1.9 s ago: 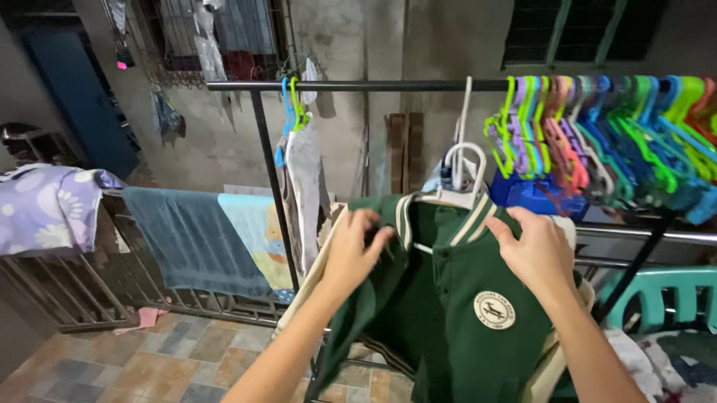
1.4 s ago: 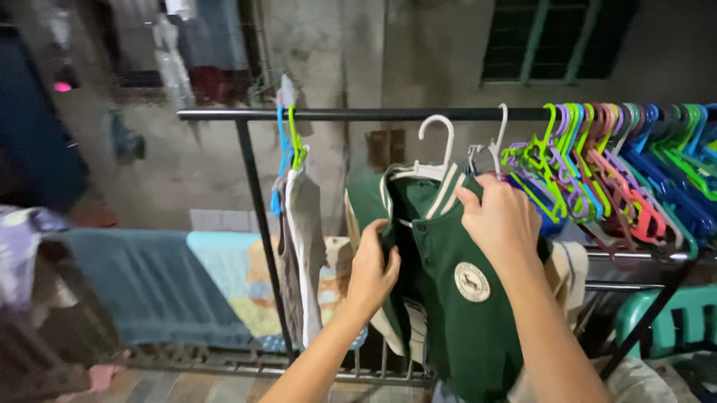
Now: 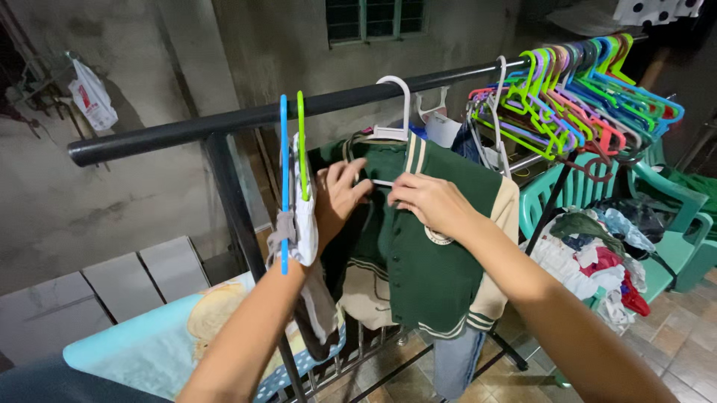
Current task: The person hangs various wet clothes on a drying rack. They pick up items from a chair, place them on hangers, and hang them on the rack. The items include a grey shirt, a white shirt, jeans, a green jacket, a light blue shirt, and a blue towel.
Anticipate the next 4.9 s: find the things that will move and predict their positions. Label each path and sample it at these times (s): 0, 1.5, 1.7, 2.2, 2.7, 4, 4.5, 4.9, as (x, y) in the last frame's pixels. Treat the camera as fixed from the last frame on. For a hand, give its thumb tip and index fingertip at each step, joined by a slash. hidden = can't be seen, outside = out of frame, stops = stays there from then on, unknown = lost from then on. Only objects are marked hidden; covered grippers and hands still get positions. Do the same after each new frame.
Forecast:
green varsity jacket: (409, 235) (407, 246) (407, 247) (405, 244) (403, 234) (431, 217) stops
left hand: (363, 199)/(366, 186) (369, 187)/(363, 161) (370, 186)/(364, 158) (362, 177)/(345, 154) (345, 156)/(337, 142) (476, 347)/(485, 327) (635, 330)/(630, 301) (673, 294)/(667, 271)
right hand: (399, 208)/(396, 201) (381, 209)/(389, 198) (377, 206)/(386, 191) (377, 202)/(383, 189) (487, 172)/(486, 168) (547, 201)/(578, 167) outside outside

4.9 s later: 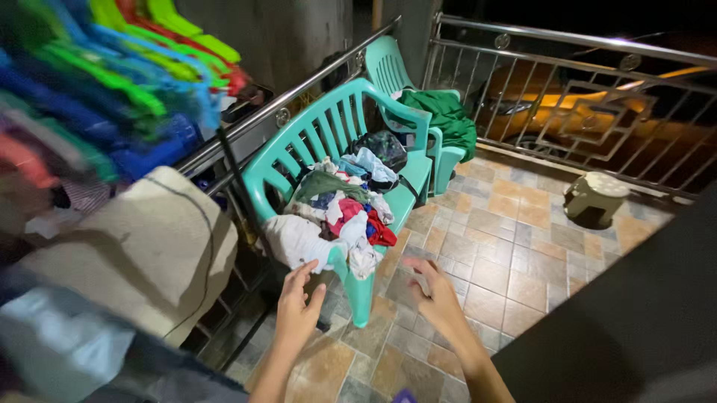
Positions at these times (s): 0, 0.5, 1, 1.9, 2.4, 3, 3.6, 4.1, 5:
light blue and white tank top: (372, 166) (372, 166) (372, 166) (361, 134) (340, 127) (339, 195) (303, 245) (292, 231) (191, 289)
left hand: (322, 287)/(314, 262) (356, 168)/(350, 151) (350, 166)/(345, 154) (359, 137)/(341, 127) (298, 105)/(294, 101) (294, 133)/(293, 127) (233, 206)/(225, 213) (158, 235)/(167, 238) outside
right hand: (412, 282)/(406, 260) (421, 171)/(415, 157) (382, 170)/(374, 166) (355, 123)/(351, 121) (355, 15)/(346, 6) (303, 140)/(284, 133) (290, 138)/(276, 136) (266, 131)/(247, 124) (203, 98)/(176, 87)

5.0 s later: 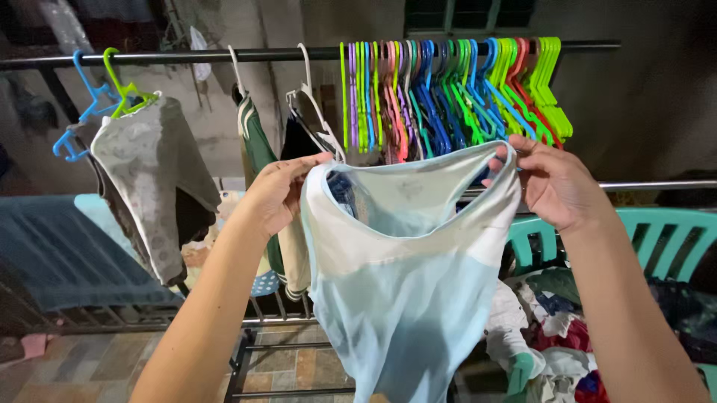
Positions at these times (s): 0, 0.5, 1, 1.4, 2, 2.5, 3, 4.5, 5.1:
light blue and white tank top: (403, 274) (384, 298) (380, 272) (361, 269) (393, 295) (401, 278) (395, 273) (521, 360) (554, 366)
dark blue plastic hanger: hidden hidden hidden hidden hidden hidden (446, 73) (581, 300) outside
left hand: (309, 158)/(328, 157) (343, 221)/(350, 203) (328, 194)/(330, 176) (328, 210)/(331, 190) (399, 216)/(406, 194) (394, 204)/(405, 183) (398, 206)/(405, 184) (519, 245)/(529, 217) (538, 244)/(545, 213)
right hand: (524, 158)/(511, 141) (450, 223)/(443, 211) (386, 136)/(388, 132) (386, 129)/(389, 132) (485, 133)/(482, 127) (454, 117)/(463, 117) (454, 101)/(465, 97) (649, 323)/(598, 337) outside

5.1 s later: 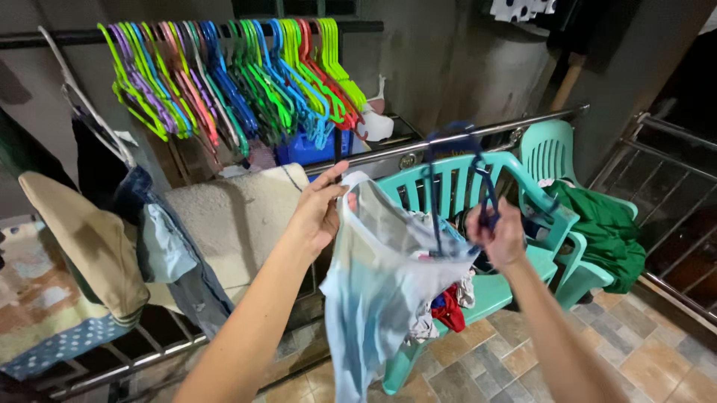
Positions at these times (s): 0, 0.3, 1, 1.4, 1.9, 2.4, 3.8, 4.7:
green varsity jacket: (67, 229) (67, 229) (67, 229) (67, 229) (67, 229) (63, 200) outside hidden
white plastic hanger: outside outside outside outside outside (11, 93) outside hidden
light blue and white tank top: (375, 280) (388, 280) (415, 294) (295, 280) (95, 308) (101, 329) (88, 186) (49, 185)
dark blue plastic hanger: (465, 190) (447, 218) (416, 201) (299, 181) (125, 199) (150, 232) (106, 86) hidden
left hand: (348, 187)/(350, 161) (345, 180)/(343, 155) (348, 214)/(341, 200) (227, 196)/(215, 187) outside (84, 140)/(60, 117) outside (228, 241)/(212, 189)
right hand: (502, 198)/(476, 226) (467, 208)/(481, 235) (435, 182)/(435, 191) (389, 176)/(394, 171) (203, 219)/(219, 206) (207, 256)/(225, 240) (147, 108)/(150, 103) (238, 210)/(238, 177)

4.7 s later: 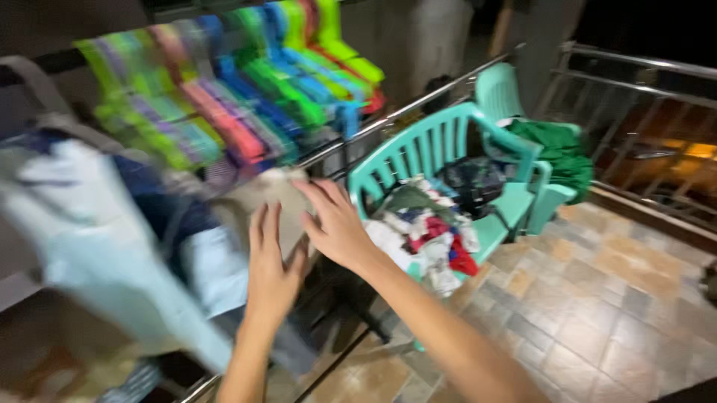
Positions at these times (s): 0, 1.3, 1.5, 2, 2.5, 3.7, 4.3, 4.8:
turquoise cloth: hidden (426, 187) (426, 187) (430, 182) (450, 57) (460, 208) (478, 247) (455, 265)
left hand: (301, 249)/(274, 204) (398, 196)/(393, 183) (401, 214)/(396, 203) (408, 181)/(403, 177) (412, 124)/(420, 127) (444, 200)/(436, 197) (439, 256)/(417, 254) (406, 284)/(399, 275)
right hand: (305, 216)/(298, 184) (434, 191)/(432, 188) (418, 196)/(419, 197) (434, 182)/(433, 184) (455, 85)/(442, 68) (447, 184)/(445, 180) (473, 178)/(468, 184) (429, 187)/(427, 187)

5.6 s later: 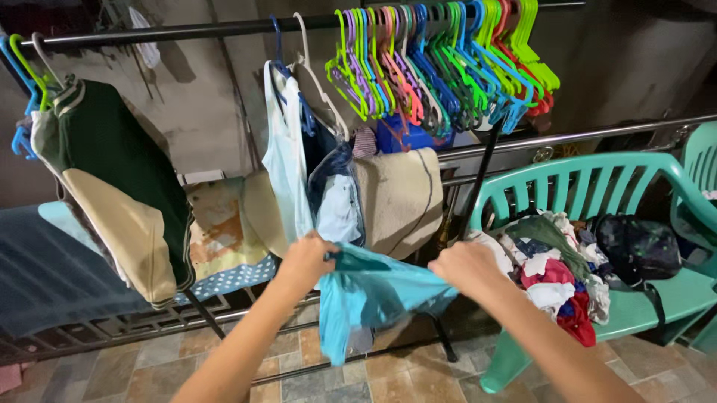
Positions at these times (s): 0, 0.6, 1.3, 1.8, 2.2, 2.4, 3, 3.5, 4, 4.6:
turquoise cloth: (375, 297) (382, 311) (390, 303) (384, 311) (383, 305) (388, 302) (386, 304) (411, 302) (394, 331) (384, 301)
left hand: (331, 264)/(336, 249) (342, 261)/(355, 240) (363, 260)/(369, 261) (374, 265)/(368, 259) (367, 264)/(377, 267) (370, 267)/(375, 261) (383, 286)/(373, 248) (418, 272)/(401, 249) (387, 299)/(376, 284) (378, 285)/(376, 272)
right hand: (437, 269)/(450, 273) (408, 288)/(423, 292) (409, 266)/(399, 255) (396, 270)/(393, 265) (396, 278)/(391, 270) (399, 278)/(398, 272) (428, 243)/(417, 228) (414, 263)/(417, 231) (391, 307)/(390, 281) (406, 263)/(398, 263)

